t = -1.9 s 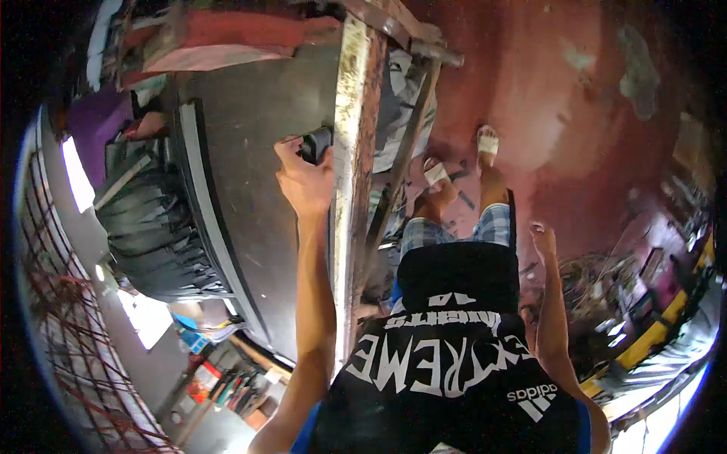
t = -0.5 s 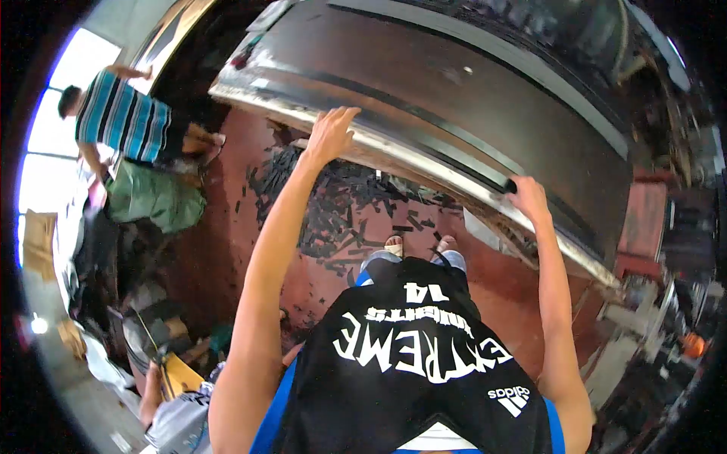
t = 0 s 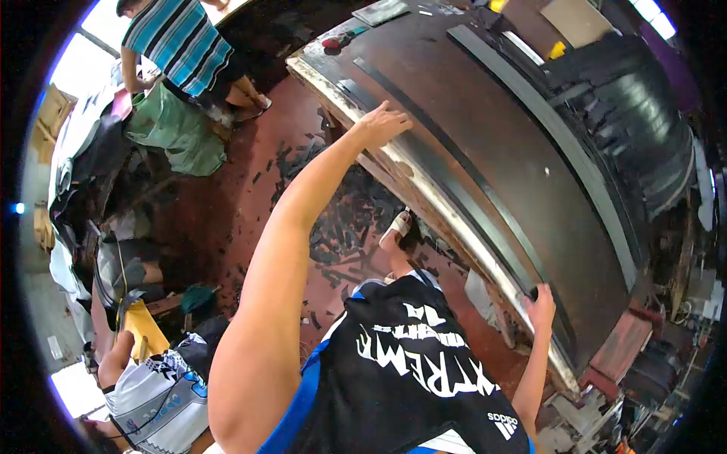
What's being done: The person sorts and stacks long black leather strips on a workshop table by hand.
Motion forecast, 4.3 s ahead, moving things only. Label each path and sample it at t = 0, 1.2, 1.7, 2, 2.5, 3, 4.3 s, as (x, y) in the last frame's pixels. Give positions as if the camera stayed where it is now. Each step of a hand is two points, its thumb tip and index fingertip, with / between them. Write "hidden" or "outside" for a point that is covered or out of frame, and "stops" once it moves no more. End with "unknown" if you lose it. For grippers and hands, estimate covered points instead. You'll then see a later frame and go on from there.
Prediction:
small black block: (533, 294) (479, 217) (485, 220) (411, 137) (381, 107) stops
long black leather strip: (471, 204) (430, 160) (432, 166) (410, 143) (421, 166) (426, 170) (434, 178)
left hand: (387, 135)/(409, 124) (349, 97)/(369, 88) (354, 97)/(375, 87) (351, 97)/(374, 86) (355, 92)/(377, 81) (358, 92)/(380, 81) (358, 99)/(383, 87)
right hand: (524, 301)/(537, 286) (472, 225)/(484, 208) (476, 230)/(491, 212) (399, 144)/(420, 126) (370, 113)/(383, 102) stops

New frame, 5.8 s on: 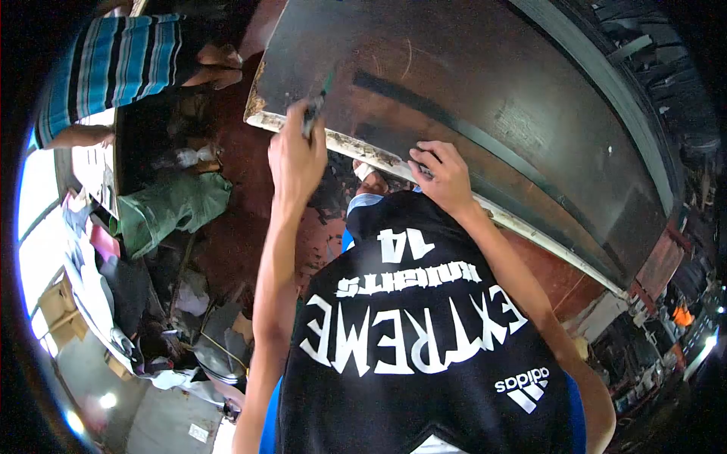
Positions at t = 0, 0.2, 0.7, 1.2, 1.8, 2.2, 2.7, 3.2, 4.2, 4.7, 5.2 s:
utility knife with teal and red handle: (316, 107) (343, 148) outside (300, 8) (304, 18) (333, 93) (386, 177) (393, 174) (399, 162) (401, 155) (394, 177)
small black block: (421, 166) (420, 165) (418, 163) (417, 163) (419, 162) (421, 164) (419, 159) (417, 158) (413, 153) stops
left hand: (316, 121)/(308, 107) (340, 170)/(333, 150) (299, 15)/outside (304, 13)/outside (293, 18)/(301, 24) (319, 111)/(324, 92) (382, 194)/(387, 168) (390, 195)/(394, 167) (398, 192)/(399, 152) (401, 193)/(401, 146) (384, 207)/(390, 170)

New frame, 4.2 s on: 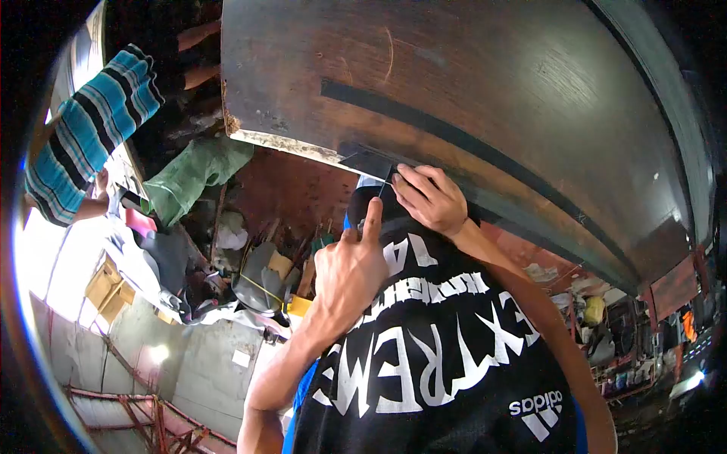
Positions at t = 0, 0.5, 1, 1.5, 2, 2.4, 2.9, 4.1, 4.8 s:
utility knife with teal and red handle: (379, 197) (384, 182) (384, 188) (374, 206) (381, 190) (384, 184) (371, 204) (369, 208) (375, 195)
left hand: (369, 245)/(373, 198) (377, 238)/(379, 184) (376, 218)/(376, 193) (365, 246)/(371, 208) (375, 244)/(372, 195) (376, 233)/(375, 191) (363, 240)/(367, 208) (362, 246)/(366, 211) (364, 227)/(367, 199)

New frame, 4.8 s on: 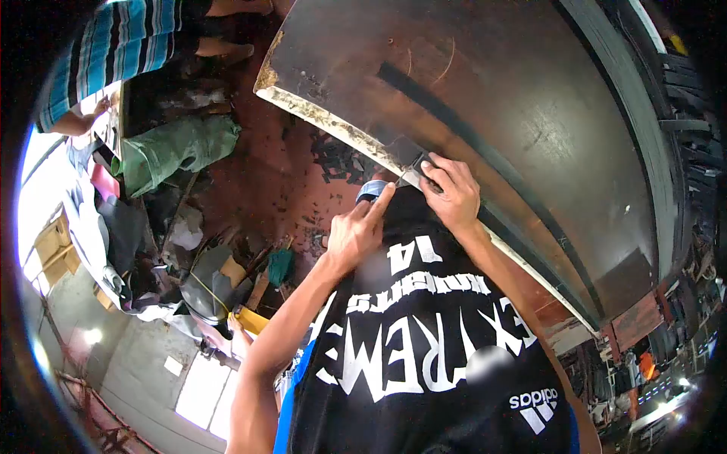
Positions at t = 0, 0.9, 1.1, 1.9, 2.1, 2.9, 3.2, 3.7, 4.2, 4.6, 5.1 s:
utility knife with teal and red handle: (396, 183) (385, 179) (400, 180) (413, 168) (417, 161) (404, 176) (409, 173) (406, 173) (401, 178) (408, 174) (401, 177)
left hand: (374, 216)/(390, 183) (370, 208)/(383, 179) (389, 212)/(400, 181) (401, 217)/(404, 171) (402, 215)/(412, 162) (389, 210)/(404, 176) (391, 218)/(407, 174) (387, 208)/(401, 175) (382, 217)/(397, 182) (389, 218)/(406, 176) (384, 208)/(398, 178)

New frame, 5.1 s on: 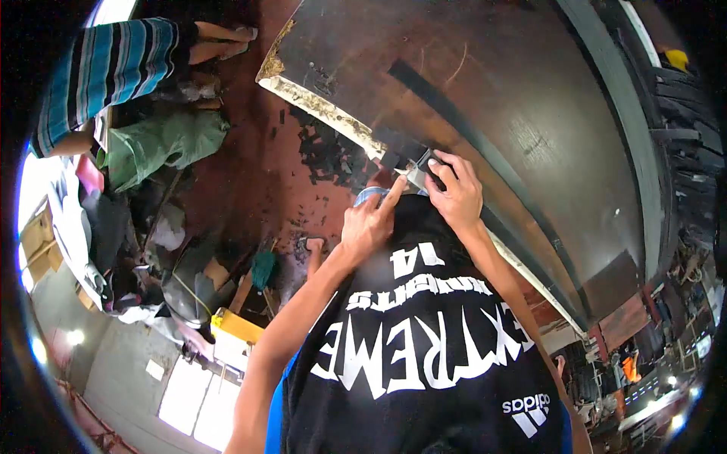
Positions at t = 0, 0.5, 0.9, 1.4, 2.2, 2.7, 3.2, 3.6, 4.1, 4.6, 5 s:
utility knife with teal and red handle: (406, 175) (418, 165) (419, 162) (414, 168) (403, 172) (419, 165) (407, 171) (406, 167) (401, 177) (376, 184) (388, 145)
left hand: (386, 207)/(404, 176) (401, 204)/(414, 167) (398, 204)/(418, 160) (395, 203)/(408, 167) (380, 208)/(397, 174) (404, 205)/(415, 165) (390, 206)/(399, 176) (390, 196)/(404, 166) (386, 212)/(392, 180) (360, 200)/(373, 182) (363, 154)/(392, 140)
right hand: (431, 175)/(432, 161) (431, 176)/(432, 163) (433, 173)/(432, 164) (428, 175)/(432, 162) (429, 176)/(432, 162) (430, 174)/(431, 163) (428, 176)/(432, 163) (429, 175)/(432, 163) (428, 176)/(432, 165) (429, 175)/(434, 164) (429, 173)/(440, 147)

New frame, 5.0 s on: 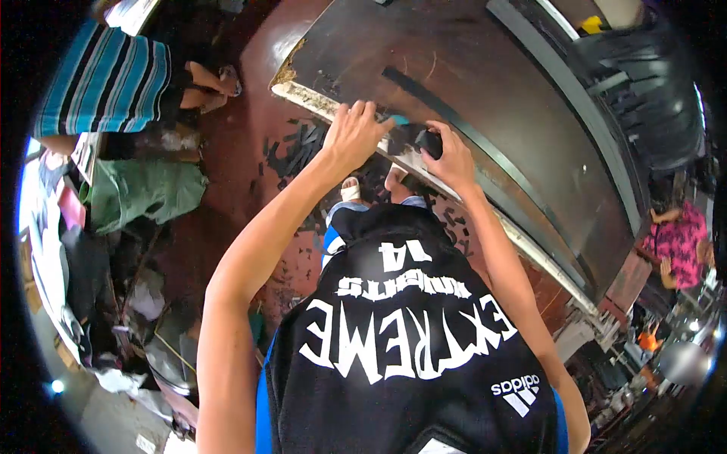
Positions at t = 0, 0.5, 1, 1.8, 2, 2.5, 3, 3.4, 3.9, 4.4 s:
utility knife with teal and red handle: (392, 123) (388, 144) (339, 53) (347, 56) stops
small black block: (429, 143) (438, 140) (452, 150) (476, 168) (476, 169) (549, 240) (606, 295) (604, 255) (607, 194) hidden
long black leather strip: (505, 204) (505, 204) (505, 204) (536, 233) (535, 228) (499, 206) (505, 226) (501, 217) stops
left hand: (373, 131)/(395, 118) (356, 152)/(383, 145) (328, 73)/(339, 50) (425, 114)/(438, 92) (446, 142)/(450, 128) (425, 134)/(428, 129) (433, 112)/(431, 110) (457, 91)/(449, 75) (449, 82)/(451, 81) (507, 213)/(530, 198)
right hand: (425, 151)/(431, 124) (429, 154)/(434, 128) (443, 171)/(461, 145) (465, 174)/(475, 157) (464, 177)/(475, 159) (543, 246)/(552, 230) (603, 301)/(607, 292) (602, 263)/(608, 248) (609, 192)/(613, 186) (581, 284)/(580, 282)

